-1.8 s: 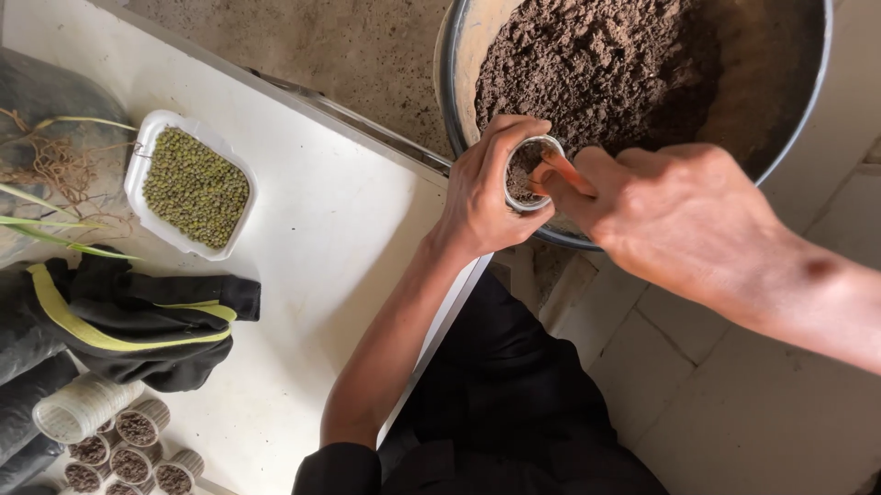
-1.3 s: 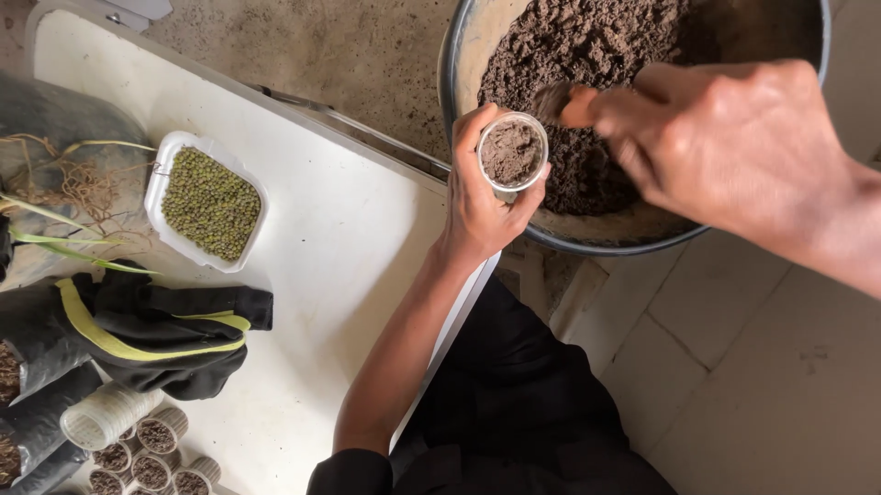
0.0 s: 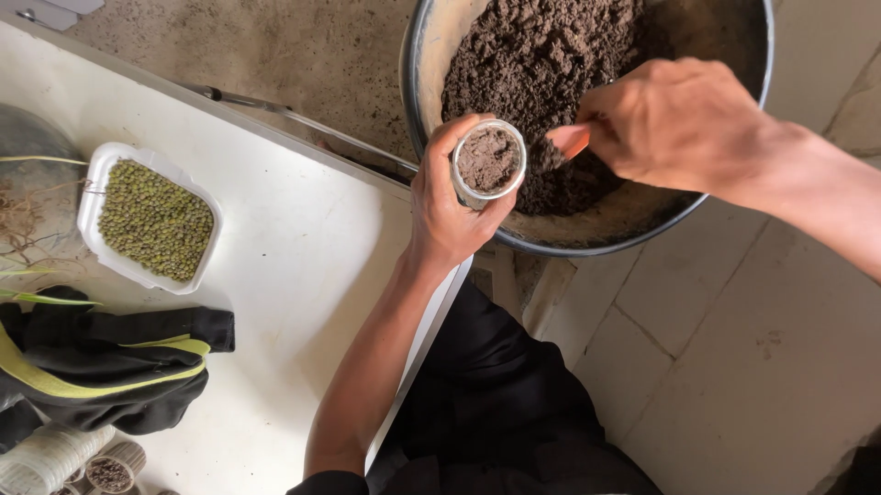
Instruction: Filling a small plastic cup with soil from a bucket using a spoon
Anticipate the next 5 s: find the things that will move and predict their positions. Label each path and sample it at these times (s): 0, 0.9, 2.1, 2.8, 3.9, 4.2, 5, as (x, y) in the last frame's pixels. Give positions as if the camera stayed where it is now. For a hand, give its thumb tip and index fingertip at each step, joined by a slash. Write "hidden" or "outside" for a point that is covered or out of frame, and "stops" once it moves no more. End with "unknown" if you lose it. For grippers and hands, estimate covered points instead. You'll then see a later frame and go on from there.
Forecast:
small clear plastic cup: (487, 161) (481, 171) (488, 178) (493, 176) (499, 170) (498, 175) (492, 181)
orange plastic spoon: (564, 142) (498, 145) (522, 169) (518, 164) (522, 157) (520, 190) (512, 190)
left hand: (516, 172)/(474, 118) (519, 185)/(458, 141) (526, 185)/(469, 140) (528, 172)/(480, 134) (525, 182)/(483, 131) (525, 179)/(486, 136) (514, 191)/(487, 142)
right hand: (593, 125)/(612, 140) (592, 146)/(535, 125) (624, 183)/(531, 168) (600, 190)/(519, 164) (563, 193)/(514, 164) (588, 206)/(512, 194) (566, 203)/(500, 187)

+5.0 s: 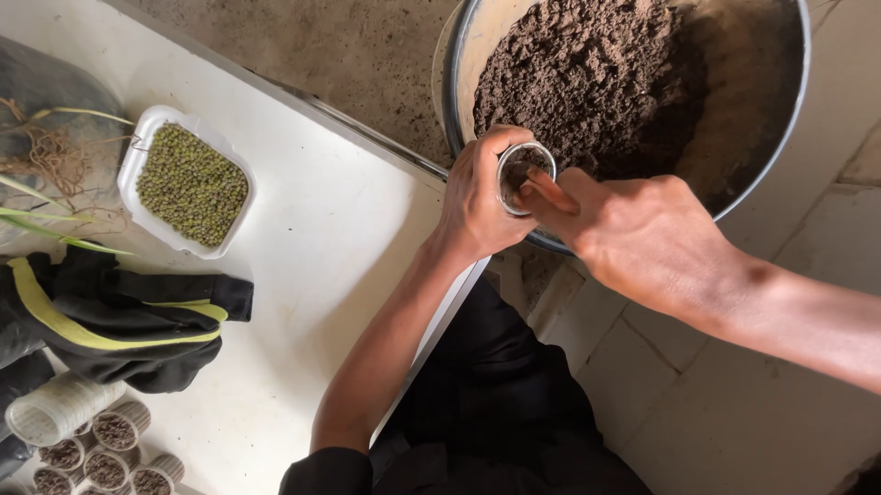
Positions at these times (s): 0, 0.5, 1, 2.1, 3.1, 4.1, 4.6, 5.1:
small clear plastic cup: (523, 177) (523, 165) (522, 163) (521, 156) (516, 163) (511, 169) (527, 162) (513, 169)
orange plastic spoon: (544, 186) (535, 179) (535, 179) (529, 169) (533, 179) (525, 180) (550, 180) (528, 190)
left hand: (543, 189)/(523, 138) (559, 193)/(501, 108) (559, 177)/(514, 126) (538, 172)/(507, 116) (548, 175)/(498, 126) (534, 160)/(488, 126) (527, 176)/(499, 118) (553, 180)/(503, 120)
right hand: (595, 203)/(533, 181) (604, 200)/(536, 178) (602, 190)/(533, 176) (593, 198)/(524, 167) (597, 201)/(525, 181) (583, 208)/(516, 184) (619, 210)/(536, 175) (591, 207)/(532, 193)

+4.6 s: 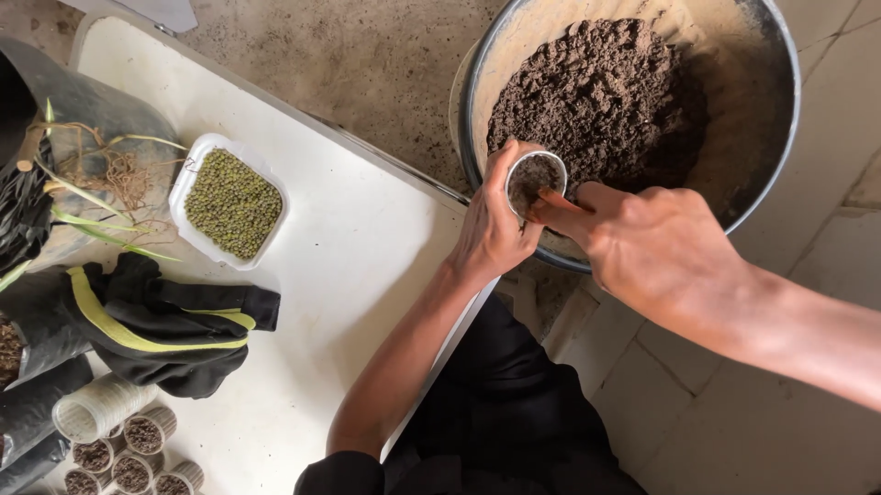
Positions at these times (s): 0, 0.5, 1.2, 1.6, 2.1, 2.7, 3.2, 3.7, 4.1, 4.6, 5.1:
small clear plastic cup: (535, 184) (522, 191) (532, 199) (537, 187) (531, 192) (530, 202) (535, 193) (533, 203) (533, 204) (537, 193) (530, 200)
orange plastic spoon: (556, 201) (536, 210) (550, 190) (553, 185) (551, 188) (546, 205) (545, 202) (548, 204) (549, 200) (551, 196) (556, 196)
left hand: (536, 198)/(509, 145) (559, 201)/(512, 146) (561, 200)/(534, 162) (552, 197)/(525, 154) (557, 200)/(519, 173) (559, 210)/(516, 178) (560, 209)/(516, 155) (568, 213)/(521, 182) (558, 202)/(516, 190) (563, 206)/(523, 163) (560, 201)/(513, 186)
right hand: (621, 228)/(543, 197) (594, 225)/(539, 212) (610, 212)/(553, 193) (620, 207)/(555, 189) (604, 217)/(550, 187) (619, 231)/(551, 201) (608, 233)/(549, 199) (621, 229)/(553, 201) (622, 230)/(554, 194) (614, 223)/(561, 195) (613, 226)/(560, 192)

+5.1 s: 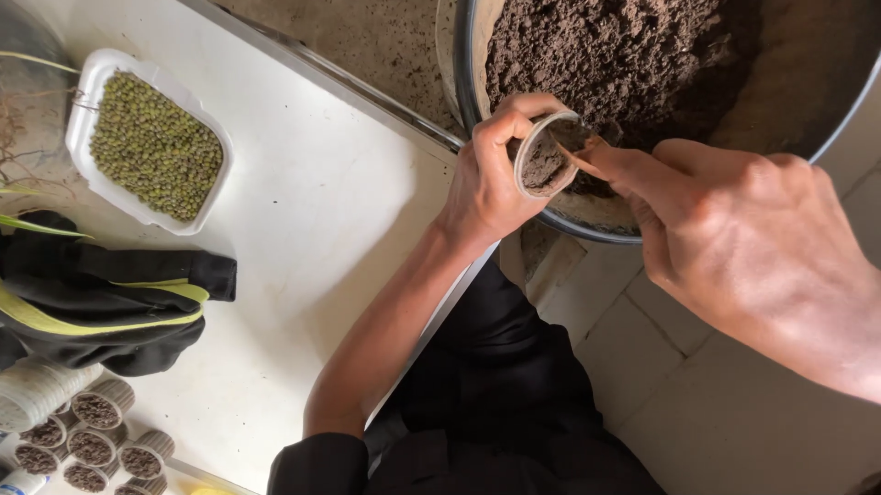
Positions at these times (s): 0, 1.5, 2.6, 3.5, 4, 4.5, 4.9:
small clear plastic cup: (548, 154) (555, 145) (547, 117) (539, 138) (522, 142) (529, 136) (514, 125)
orange plastic spoon: (584, 151) (571, 149) (552, 162) (573, 154) (555, 149) (559, 152) (593, 125)
left hand: (584, 155)/(528, 135) (588, 152)/(540, 112) (541, 139)/(536, 71) (569, 126)/(540, 86) (566, 117)/(511, 97) (562, 119)/(514, 86) (556, 128)/(502, 57)
right hand: (653, 193)/(589, 146) (649, 201)/(582, 143) (616, 193)/(562, 202) (610, 175)/(575, 165) (598, 182)/(564, 174) (598, 182)/(571, 182) (662, 162)/(588, 138)

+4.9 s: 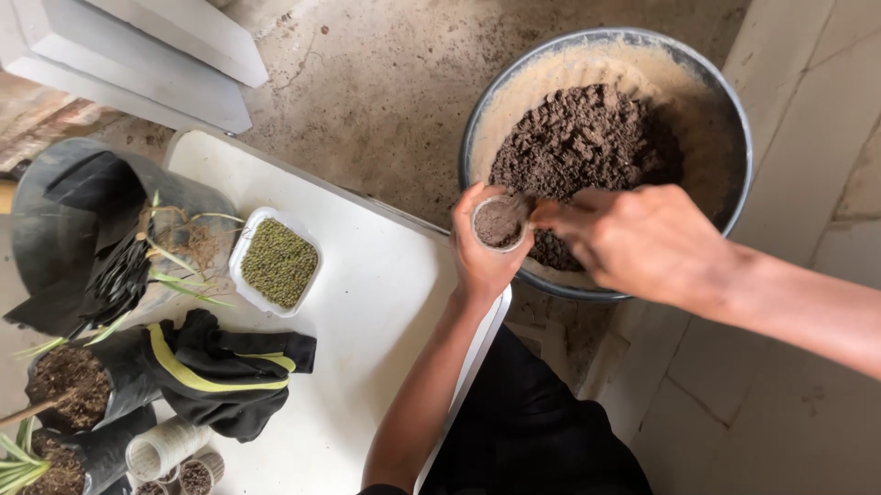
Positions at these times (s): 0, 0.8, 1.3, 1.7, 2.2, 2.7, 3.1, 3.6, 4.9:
small clear plastic cup: (498, 223) (501, 197) (520, 203) (529, 202) (528, 201) (528, 204) (510, 201) (515, 199) (527, 198)
orange plastic spoon: (537, 213) (583, 172) hidden hidden hidden hidden hidden (578, 168) (527, 214)
left hand: (530, 222)/(481, 185) (530, 209)/(482, 170) (542, 220)/(504, 177) (545, 218)/(519, 174) (543, 219)/(517, 174) (545, 219)/(517, 175) (531, 212)/(493, 174) (533, 215)/(503, 172) (536, 218)/(510, 163)
right hand: (585, 229)/(537, 221) (598, 180)/(589, 167) (576, 172)/(576, 172) (567, 177)/(572, 174) (562, 176)/(564, 172) (560, 174)/(561, 174) (556, 175)/(566, 168) (578, 176)/(579, 168) (561, 206)/(550, 211)

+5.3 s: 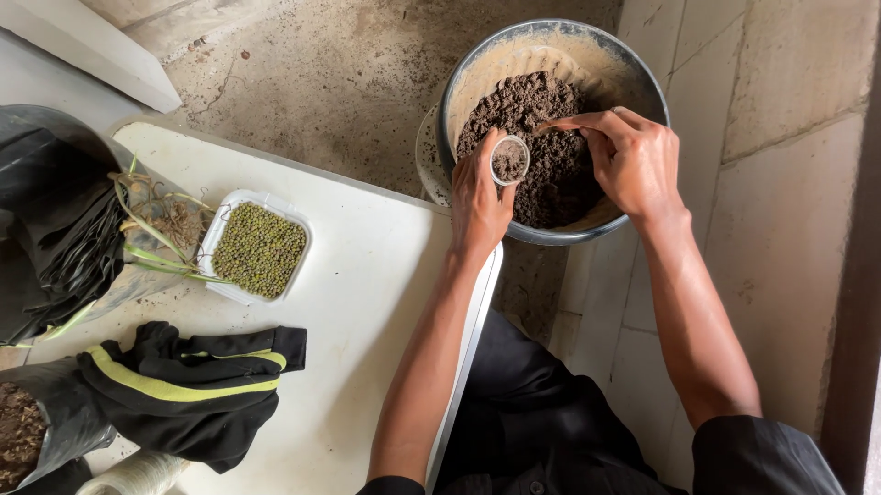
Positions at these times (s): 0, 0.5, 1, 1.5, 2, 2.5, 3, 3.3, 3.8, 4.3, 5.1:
small clear plastic cup: (508, 161) (508, 160) (504, 157) (481, 154) (490, 156) (487, 153) (486, 154) (485, 154) (486, 153) (492, 155) (495, 156)
orange plastic spoon: (555, 127) (528, 167) (552, 120) (515, 151) (515, 167) (510, 146) (505, 139) (505, 147) (504, 141) (530, 118) (530, 134)
left hand: (512, 179)/(495, 128) (513, 179)/(495, 129) (529, 174)/(476, 127) (501, 168)/(458, 132) (504, 169)/(476, 129) (498, 165)/(473, 132) (499, 165)/(472, 133) (496, 169)/(472, 133) (498, 167)/(474, 133) (512, 172)/(470, 129) (517, 169)/(469, 127)
right hand: (584, 129)/(575, 127) (576, 148)/(552, 159) (568, 121)/(566, 115) (524, 148)/(524, 153) (530, 148)/(523, 158) (517, 139)/(525, 148) (500, 148)/(523, 172) (500, 140)/(505, 141) (500, 134)/(518, 143) (548, 125)/(536, 114) (561, 139)/(545, 125)

